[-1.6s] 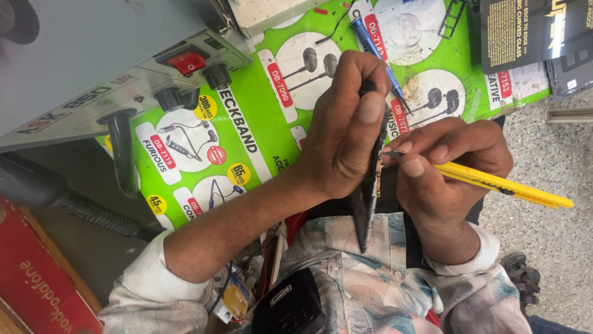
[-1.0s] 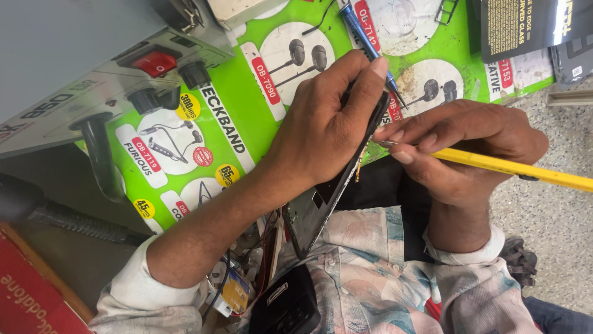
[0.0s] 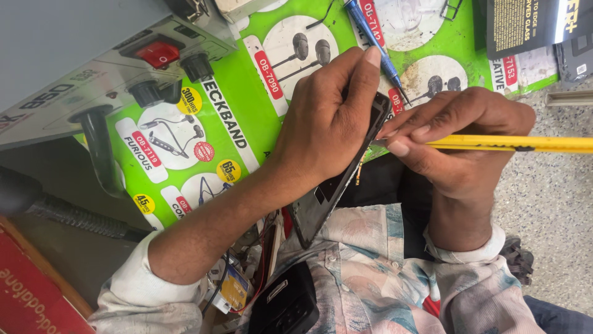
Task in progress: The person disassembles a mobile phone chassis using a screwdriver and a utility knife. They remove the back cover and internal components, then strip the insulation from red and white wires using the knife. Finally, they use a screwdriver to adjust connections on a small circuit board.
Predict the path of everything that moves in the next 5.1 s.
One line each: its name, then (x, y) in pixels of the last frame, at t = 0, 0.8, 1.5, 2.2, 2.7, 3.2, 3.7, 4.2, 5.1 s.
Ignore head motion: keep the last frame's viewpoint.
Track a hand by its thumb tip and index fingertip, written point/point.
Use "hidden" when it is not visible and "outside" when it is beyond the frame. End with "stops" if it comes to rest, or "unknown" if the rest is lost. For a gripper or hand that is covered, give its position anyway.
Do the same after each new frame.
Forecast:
yellow utility knife: (491, 143) (462, 112) (468, 124) (471, 138) (435, 106) (443, 112) (454, 123) (444, 113) (465, 149)
left hand: (376, 57)/(368, 90) (353, 44)/(364, 83) (353, 42)/(366, 88) (356, 45)/(367, 93) (358, 48)/(374, 86) (356, 47)/(372, 83) (355, 45)/(374, 89) (362, 47)/(375, 97) (364, 47)/(369, 88)
right hand: (400, 135)/(426, 133) (390, 129)/(408, 123) (391, 126)/(406, 123) (390, 133)/(411, 126) (388, 128)/(397, 120) (388, 130)/(400, 126) (385, 135)/(403, 132) (387, 133)/(394, 129) (367, 151)/(401, 140)

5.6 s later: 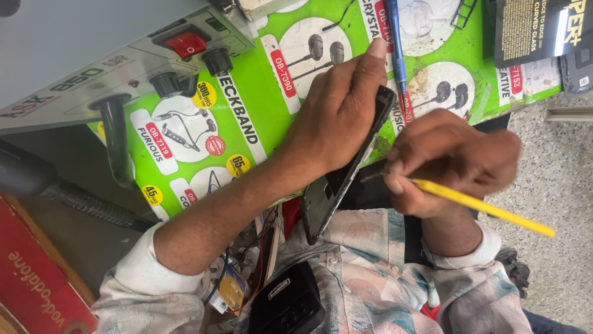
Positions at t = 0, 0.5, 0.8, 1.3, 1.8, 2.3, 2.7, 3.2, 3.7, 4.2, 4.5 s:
black and silver phone chassis: (348, 171) (341, 160) (330, 136) (353, 114) (366, 114) stops
yellow utility knife: (468, 201) (529, 141) (552, 136) (543, 137) (527, 140) (552, 124) (517, 127) (446, 69) stops
left hand: (381, 70)/(386, 62) (378, 39)/(373, 97) (348, 12)/(421, 63) (380, 33)/outside (447, 112)/(454, 88) (438, 117)/(444, 105) (424, 108)/(462, 88) (433, 113)/(445, 99) (417, 105)/(422, 98) outside outside/(335, 3)
right hand: (398, 163)/(456, 162) (467, 81)/(511, 97) (491, 70)/(531, 88) (485, 75)/(522, 89) (459, 91)/(503, 98) (511, 94)/(520, 95) (494, 34)/(536, 35) (444, 119)/(488, 84) (438, 114)/(453, 98) (452, 98)/(462, 87) (425, 69)/(438, 49)

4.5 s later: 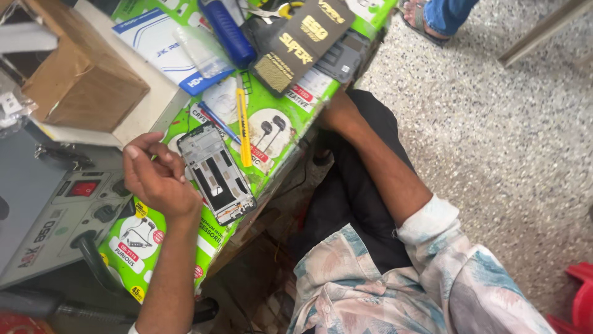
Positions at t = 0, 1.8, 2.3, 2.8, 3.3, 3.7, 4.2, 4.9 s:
black and silver phone chassis: (216, 173) (216, 173) (216, 173) (214, 185) (217, 177) stops
yellow utility knife: (244, 122) (374, 119) (356, 130) (343, 139) (332, 146) (313, 177) (307, 180) (283, 194)
left hand: (126, 150)/(156, 138) (121, 197)/(133, 190) (220, 182)/(199, 165) (238, 187)/(194, 142) (242, 174)/(183, 135) (241, 170)/(183, 136) (241, 171)/(183, 135) (232, 158)/(184, 133)
right hand: (307, 109)/(308, 92) (369, 111)/(371, 115) (400, 106)/(407, 105) (383, 74)/(368, 58) (315, 146)/(320, 138) (295, 182)/(297, 174) (287, 183)/(285, 175) (262, 187)/(260, 183)

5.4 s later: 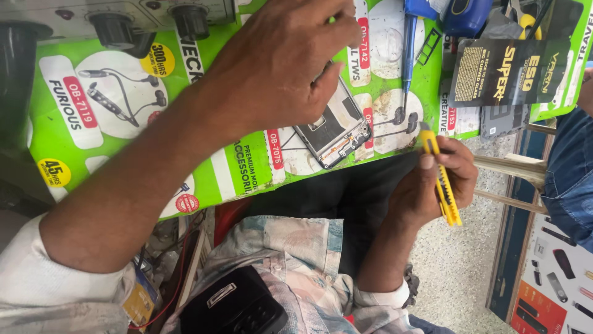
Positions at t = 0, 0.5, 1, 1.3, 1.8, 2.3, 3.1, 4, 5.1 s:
black and silver phone chassis: (320, 111) (320, 111) (356, 61) (342, 54) (347, 66) (378, 64) (342, 103) (383, 77) (388, 96)
yellow utility knife: (441, 174) (436, 173) (431, 165) (432, 165) (432, 165) (431, 164) (429, 165) (437, 162) (444, 157)
left hand: (332, 80)/(349, 44) (298, 141)/(350, 70) (361, 24)/outside (351, 18)/outside (359, 39)/(356, 4) (366, 76)/(378, 31) (284, 146)/(306, 141) (374, 38)/outside (372, 76)/outside
right hand: (430, 157)/(443, 158) (445, 164)/(439, 152) (436, 149)/(432, 143) (438, 147)/(433, 142) (437, 147)/(433, 141) (437, 148)/(432, 142) (435, 150)/(430, 144) (438, 143)/(434, 137) (446, 137)/(441, 129)

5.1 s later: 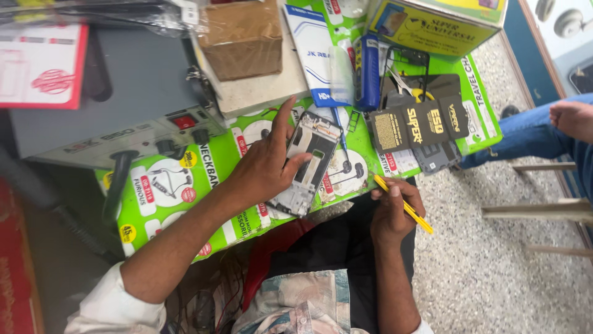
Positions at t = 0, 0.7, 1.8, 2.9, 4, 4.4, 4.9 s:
black and silver phone chassis: (304, 163) outside hidden hidden hidden hidden hidden
yellow utility knife: (402, 203) (364, 175) (318, 183) (315, 201) (312, 183) (309, 185) (343, 183)
left hand: (309, 158)/(291, 97) outside outside (199, 118)/(190, 100) (321, 133)/(320, 119) (348, 166)/(346, 153) (262, 120)/(258, 102)
right hand: (396, 188)/(392, 183) (346, 164)/(345, 163) (294, 175)/(300, 174) (287, 195)/(285, 189) (282, 177)/(283, 172) (277, 181)/(277, 176) (311, 179)/(308, 175)

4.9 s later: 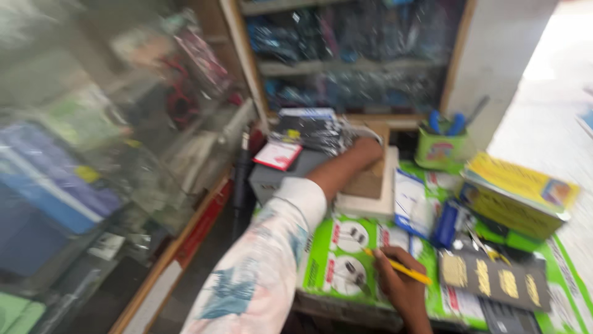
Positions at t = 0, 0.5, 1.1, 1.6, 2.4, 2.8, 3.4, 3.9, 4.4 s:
yellow utility knife: (398, 266) (402, 280) (406, 275) (422, 282) (420, 275) (427, 279) (433, 281) (441, 291) (429, 298)
small green circuit board with red and white wires: hidden hidden hidden (377, 188) (384, 261) (389, 268) (396, 265) (408, 266) (379, 258)
left hand: (355, 238)/(355, 230) (356, 199)/(357, 192) (373, 169)/(379, 162) (374, 194)/(372, 185) (373, 254)/(387, 258) (377, 274)/(384, 268) (380, 264)/(380, 265) (367, 244)/(365, 236) (377, 259)/(387, 260)
right hand: (378, 255)/(377, 257) (383, 267)/(380, 270) (386, 263)/(385, 265) (404, 262)/(400, 261) (397, 268)/(411, 266) (409, 272)/(424, 272) (415, 271)/(431, 276) (422, 275)/(439, 289) (397, 286)/(422, 294)

